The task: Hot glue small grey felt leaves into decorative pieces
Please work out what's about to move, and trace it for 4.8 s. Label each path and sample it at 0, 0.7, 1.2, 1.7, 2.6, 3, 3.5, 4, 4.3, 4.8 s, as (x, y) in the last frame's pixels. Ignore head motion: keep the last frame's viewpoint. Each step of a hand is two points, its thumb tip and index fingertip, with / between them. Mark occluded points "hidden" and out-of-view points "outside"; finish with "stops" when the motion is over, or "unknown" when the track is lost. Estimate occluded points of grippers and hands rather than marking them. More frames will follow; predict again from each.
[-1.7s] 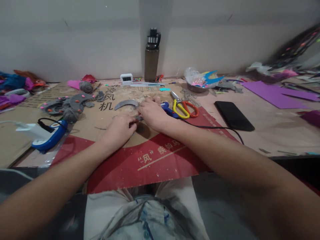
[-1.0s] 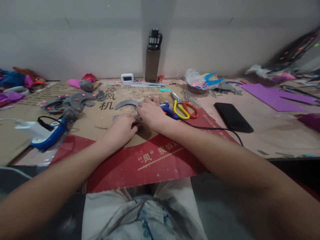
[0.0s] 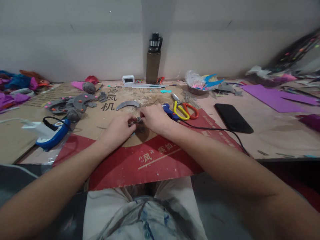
grey felt flower sprig with stem and leaf: (138, 121) (140, 121) (140, 121) (142, 121) (144, 112) (145, 114) (139, 112) (138, 112) (128, 117) (132, 114)
left hand: (135, 125)/(137, 123) (138, 125)/(138, 126) (138, 126)/(139, 128) (138, 126)/(139, 127) (141, 111)/(142, 113) (145, 114)/(145, 115) (138, 105)/(140, 106) (135, 111)/(138, 113) (130, 106)/(131, 111) (131, 98)/(132, 108)
right hand: (144, 117)/(142, 118) (145, 116)/(143, 118) (143, 120)/(143, 120) (150, 121)/(146, 121) (148, 111)/(150, 116) (145, 112)/(148, 115) (145, 105)/(147, 103) (140, 110)/(139, 96) (143, 103)/(145, 104) (143, 113)/(140, 105)

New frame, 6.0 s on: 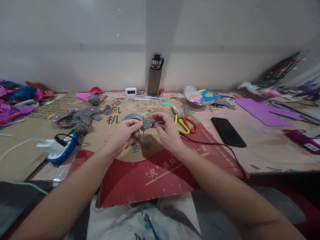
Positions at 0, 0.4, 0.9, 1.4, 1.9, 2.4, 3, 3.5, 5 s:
grey felt flower sprig with stem and leaf: (144, 127) (139, 128) (139, 128) (140, 127) (139, 128) (139, 128) (146, 126) (150, 125) (135, 128)
left hand: (144, 123)/(143, 129) (139, 119)/(137, 125) (139, 121)/(136, 126) (139, 120)/(136, 125) (139, 120)/(135, 126) (140, 120)/(137, 124) (145, 121)/(145, 127) (148, 128)/(147, 131) (134, 115)/(132, 122)
right hand: (157, 124)/(152, 117) (153, 131)/(145, 121) (153, 128)/(151, 116) (151, 130)/(147, 120) (154, 128)/(150, 119) (156, 121)/(154, 115) (154, 119)/(156, 122) (158, 117)/(159, 120) (151, 131)/(151, 128)

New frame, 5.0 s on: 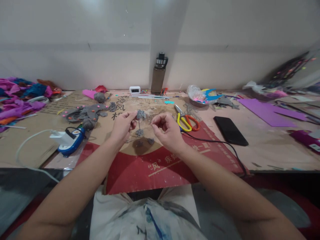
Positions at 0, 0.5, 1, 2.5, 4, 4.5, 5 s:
grey felt flower sprig with stem and leaf: (139, 123) (146, 123) (142, 123) (150, 133) (151, 136) stops
left hand: (138, 111)/(136, 118) (145, 113)/(143, 118) (138, 110)/(136, 116) (148, 122)/(145, 126) (134, 122)/(130, 126) (124, 120)/(122, 123) (128, 127)/(128, 127)
right hand: (155, 125)/(155, 122) (147, 125)/(147, 124) (147, 134)/(148, 136) (155, 138)/(155, 143) (165, 154)/(164, 150) (134, 144)/(132, 142) (127, 156)/(135, 155)

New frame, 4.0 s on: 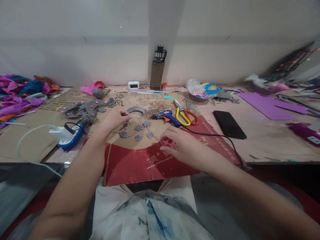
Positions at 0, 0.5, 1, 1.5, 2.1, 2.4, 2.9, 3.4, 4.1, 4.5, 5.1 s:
left hand: (132, 117)/(128, 122) (122, 115)/(120, 119) (127, 123)/(126, 122) (126, 121)/(126, 122) (124, 111)/(124, 113) (132, 110)/(130, 114) (148, 115)/(146, 116) (147, 111)/(146, 117) (150, 135)/(150, 134) stops
right hand: (163, 147)/(161, 143) (132, 138)/(130, 137) (125, 150)/(133, 149) (124, 144)/(124, 143) (163, 104)/(159, 105) (156, 109)/(153, 110) (148, 114)/(149, 107) (148, 114)/(147, 110) (176, 112)/(171, 113) (169, 121)/(174, 116) (172, 119)/(173, 117)

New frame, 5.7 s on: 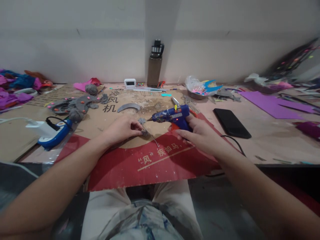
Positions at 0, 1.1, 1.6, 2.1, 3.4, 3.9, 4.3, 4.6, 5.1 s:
blue hot glue gun: (175, 117) (166, 124) (166, 123) (172, 104) (165, 101) (163, 96) (160, 85) (158, 91) (159, 94)
left hand: (142, 132)/(143, 132) (143, 140)/(143, 140) (142, 138)/(144, 138) (139, 122)/(139, 122) (141, 142)/(146, 142) (143, 140)/(145, 140) (128, 106)/(128, 100) (128, 107)/(127, 107) (132, 108)/(130, 110)
right hand: (176, 129)/(173, 122) (171, 134)/(168, 127) (171, 133)/(167, 126) (171, 116)/(169, 106) (168, 114)/(165, 108) (166, 109)/(162, 103) (159, 96)/(158, 88) (156, 102)/(156, 96) (159, 100)/(159, 102)

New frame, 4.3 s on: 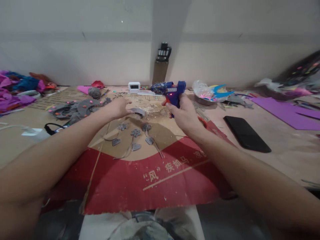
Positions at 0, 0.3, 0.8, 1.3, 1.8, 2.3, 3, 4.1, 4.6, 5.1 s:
blue hot glue gun: (171, 91) (167, 97) (168, 102) (168, 113) (170, 110) (168, 114) (167, 121) stops
left hand: (133, 111)/(132, 104) (132, 112)/(131, 111) (137, 115)/(135, 117) (146, 152)/(153, 149) (146, 148)/(153, 143) (145, 149)/(151, 148) stops
right hand: (167, 103)/(166, 93) (164, 109)/(163, 101) (168, 107)/(167, 109) (173, 120)/(174, 124) (173, 116)/(171, 116) (172, 120)/(174, 121) (171, 128)/(170, 124) stops

